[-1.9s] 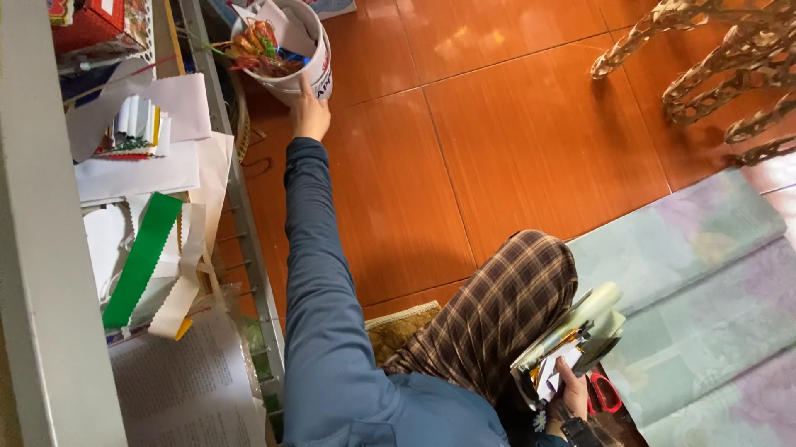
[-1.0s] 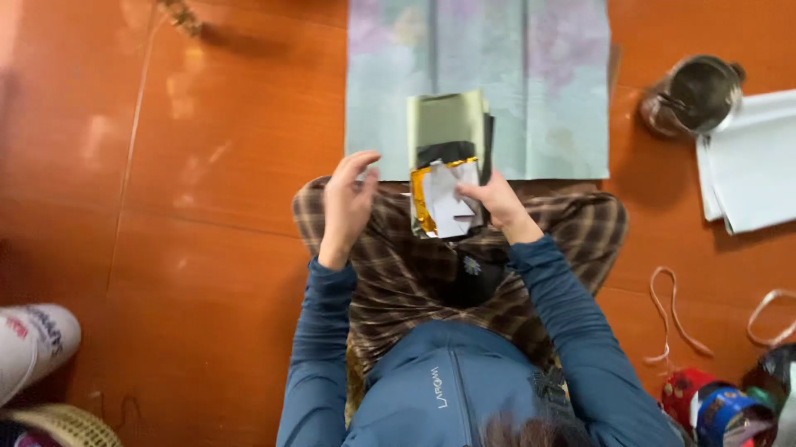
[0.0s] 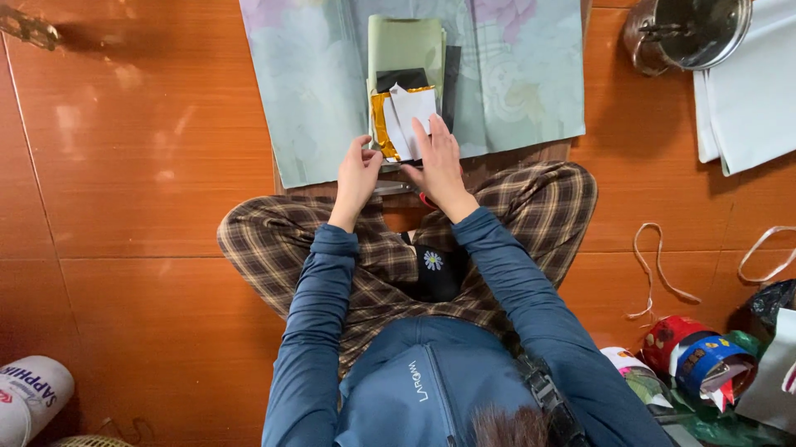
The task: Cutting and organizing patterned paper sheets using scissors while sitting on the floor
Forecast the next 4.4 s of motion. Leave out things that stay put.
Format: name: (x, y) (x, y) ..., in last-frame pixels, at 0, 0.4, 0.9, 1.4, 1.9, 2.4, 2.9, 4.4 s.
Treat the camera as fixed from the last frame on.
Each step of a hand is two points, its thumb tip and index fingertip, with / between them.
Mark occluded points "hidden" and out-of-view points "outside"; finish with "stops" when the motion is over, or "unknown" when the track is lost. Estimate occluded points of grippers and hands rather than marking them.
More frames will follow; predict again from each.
white paper scraps: (408, 122) (407, 132) (407, 129) (405, 135) (387, 147) (72, 263) outside hidden
bundle of gold foil, white and black papers: (400, 115) (402, 123) (398, 119) (398, 119) (398, 119) (398, 119) (398, 119) (395, 138)
left hand: (380, 155)/(371, 138) (381, 145)/(370, 140) (377, 150)/(372, 140) (395, 164)/(393, 154) (376, 160)/(370, 149) (90, 270)/(78, 268) outside (375, 177)/(366, 150)
right hand: (402, 166)/(414, 117) (404, 174)/(415, 128) (416, 152)/(424, 132) (415, 156)/(419, 153) (406, 173)/(400, 162) (405, 172)/(399, 172) (459, 167)/(456, 171) (395, 188)/(420, 147)

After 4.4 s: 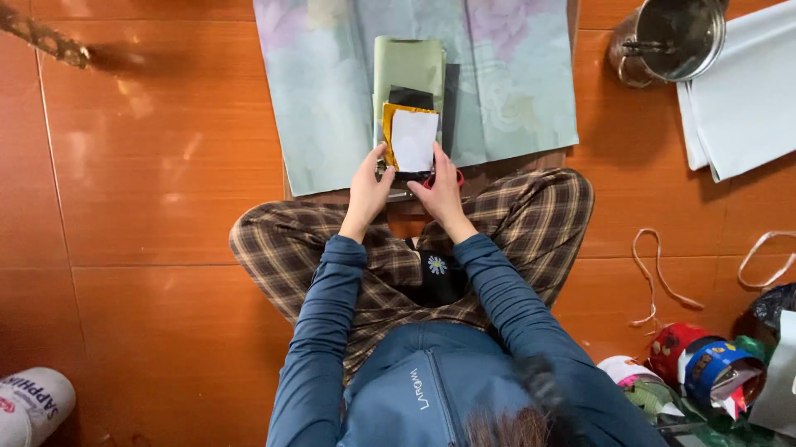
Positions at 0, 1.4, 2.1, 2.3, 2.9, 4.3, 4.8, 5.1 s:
bundle of gold foil, white and black papers: (410, 134) (444, 136) (430, 145) (403, 181) (454, 157) (492, 150) (582, 172) (583, 213)
gray cut paper with panda print: hidden hidden hidden hidden hidden (435, 138) (507, 144) (509, 181)
small green Doraemon sheet: hidden hidden hidden hidden hidden (388, 158) (419, 141) (419, 141)
folded black paper sheets: hidden hidden hidden hidden (370, 151) hidden (391, 139) (391, 139)
long folded green patterned sheet: (409, 77) (390, 99) (388, 129) (392, 116) (347, 120) (353, 144) (397, 132) (397, 132)
left hand: (393, 169)/(384, 144) (362, 155)/(360, 133) (369, 184)/(373, 161) (377, 191)/(384, 189) (359, 156)/(350, 150) (386, 171)/(384, 165) (371, 166)/(355, 154) (503, 212)/(508, 187)
right hand: (411, 182)/(435, 141) (457, 136)/(461, 133) (433, 150)/(437, 142) (410, 175)/(415, 162) (456, 163)/(463, 149) (503, 152)/(505, 149) (589, 181)/(589, 183) (586, 217)/(588, 213)

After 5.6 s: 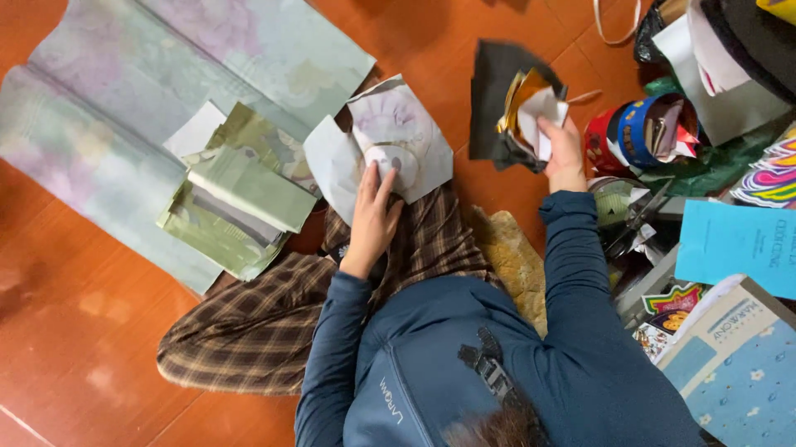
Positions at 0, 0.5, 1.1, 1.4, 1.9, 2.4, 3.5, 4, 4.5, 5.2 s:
bundle of gold foil, white and black papers: (522, 112) (525, 197) stops
gray cut paper with panda print: (379, 147) (394, 143) (446, 73) stops
small green Doraemon sheet: (255, 186) (255, 186) (255, 186) (253, 186) (262, 174) (267, 161) (245, 204) (163, 221) (104, 278) (104, 278)
folded black paper sheets: (234, 216) (234, 216) (234, 216) (234, 216) (233, 201) (220, 234) hidden (249, 252) (223, 232) (252, 216)
left hand: (398, 204)/(394, 172) (255, 232)/(246, 224) (269, 228)/(261, 218) (282, 223)/(277, 211) (269, 213)/(257, 208) (245, 241)/(229, 242) (215, 247)/(197, 240) (163, 265)/(123, 270) (125, 299)/(102, 340) (238, 236)/(238, 228)
right hand: (534, 122)/(547, 111) (446, 119)/(451, 84) (436, 90)/(440, 58) (295, 224)/(271, 185) (294, 195)/(291, 187) (296, 159)/(309, 157) (303, 174)/(297, 169) (294, 171)/(294, 172) (261, 231)/(258, 209) (308, 167)/(287, 188)

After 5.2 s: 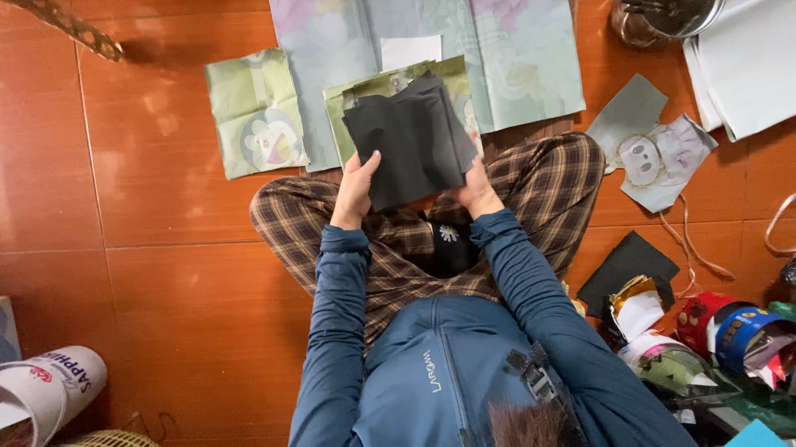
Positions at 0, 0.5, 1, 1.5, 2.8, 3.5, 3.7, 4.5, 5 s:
folded black paper sheets: (408, 140) (511, 125) (716, 240) (668, 243) (627, 285) stops
green cut sheet with soccer ball print: (450, 87) (450, 87) (450, 87) (450, 87) (423, 110) (662, 156) (669, 139) (695, 137) (695, 137)
green notched sheet with soccer ball print: hidden hidden hidden hidden hidden (399, 130) (399, 130) (416, 138) (645, 135)
long folded green patterned sheet: (348, 112) (348, 112) (348, 112) (348, 112) (348, 112) (385, 126) (382, 132) (383, 138) (396, 144)
left hand: (377, 150)/(379, 142) (379, 149)/(377, 130) (383, 127)/(387, 115) (382, 125)/(385, 114) (376, 155)/(365, 140) (370, 154)/(347, 142) (366, 159)/(344, 149) (376, 161)/(353, 148) (361, 160)/(334, 153)
right hand: (471, 131)/(437, 137) (537, 156)/(546, 149) (703, 275)/(706, 270) (655, 245)/(692, 237) (477, 116)/(482, 108) (678, 187)/(683, 184) (696, 168)/(708, 164) (465, 131)/(472, 126) (682, 171)/(685, 168)

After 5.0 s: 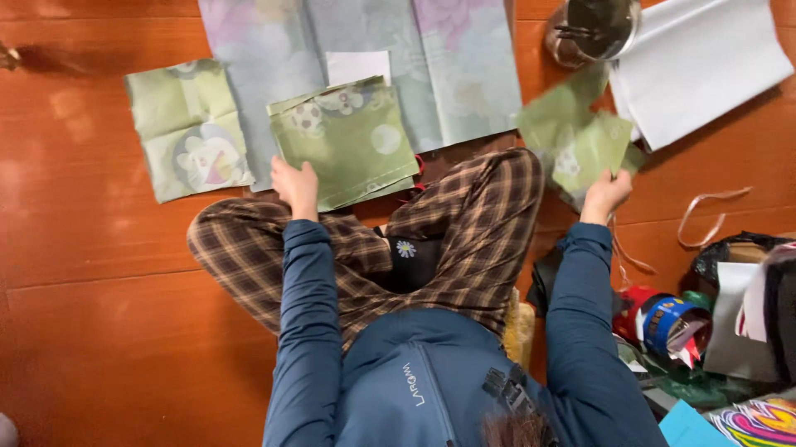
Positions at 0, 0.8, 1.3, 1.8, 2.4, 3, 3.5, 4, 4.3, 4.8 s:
green notched sheet with soccer ball print: (575, 134) (578, 181) stops
long folded green patterned sheet: (343, 144) (343, 126) (352, 114) (332, 145) (358, 144) (241, 163) (200, 139) (252, 141) (265, 162) (293, 179)
left hand: (306, 162)/(277, 154) (311, 156)/(301, 150) (313, 151)/(309, 147) (313, 152)/(314, 150) (335, 152)/(316, 138) (178, 192)/(184, 185) (94, 216)/(67, 208) (198, 207)/(175, 170) (244, 196)/(230, 152) (323, 192)/(310, 153)
right hand: (607, 166)/(609, 163) (404, 135)/(414, 121) (431, 122)/(427, 119) (352, 222)/(345, 222) (439, 156)/(434, 157) (367, 170)/(361, 160) (374, 144)/(389, 124) (378, 141)/(387, 132) (385, 152)/(382, 148) (385, 162)/(388, 163)

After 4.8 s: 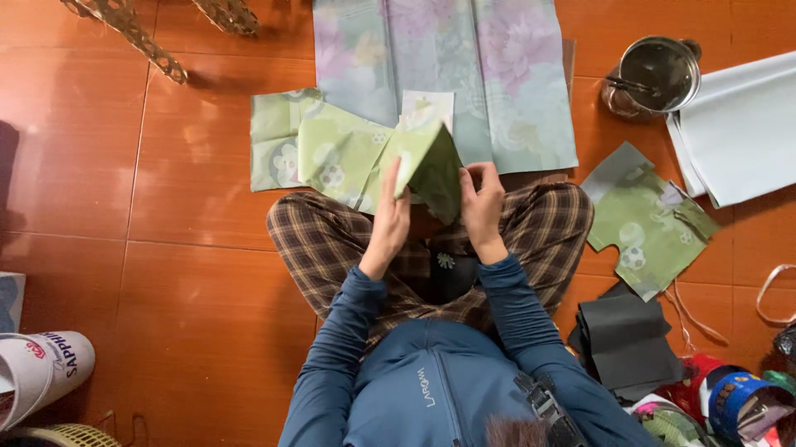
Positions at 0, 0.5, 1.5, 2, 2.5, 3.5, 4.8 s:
long folded green patterned sheet: (386, 159) (397, 162) (361, 164) (205, 144) (70, 126) (162, 200) (162, 200)
white and pale pink paper sheets: (428, 108) (428, 108) (428, 108) (428, 108) (428, 108) (428, 108) (230, 182)
left hand: (403, 185)/(398, 151) (402, 188)/(402, 174) (311, 171)/(303, 154) unknown
right hand: (458, 172)/(461, 173) (403, 222)/(412, 202) (467, 193)/(474, 189) (487, 180)/(489, 170) (479, 181)/(478, 174) (482, 180)/(484, 172) (403, 187)/(396, 187)

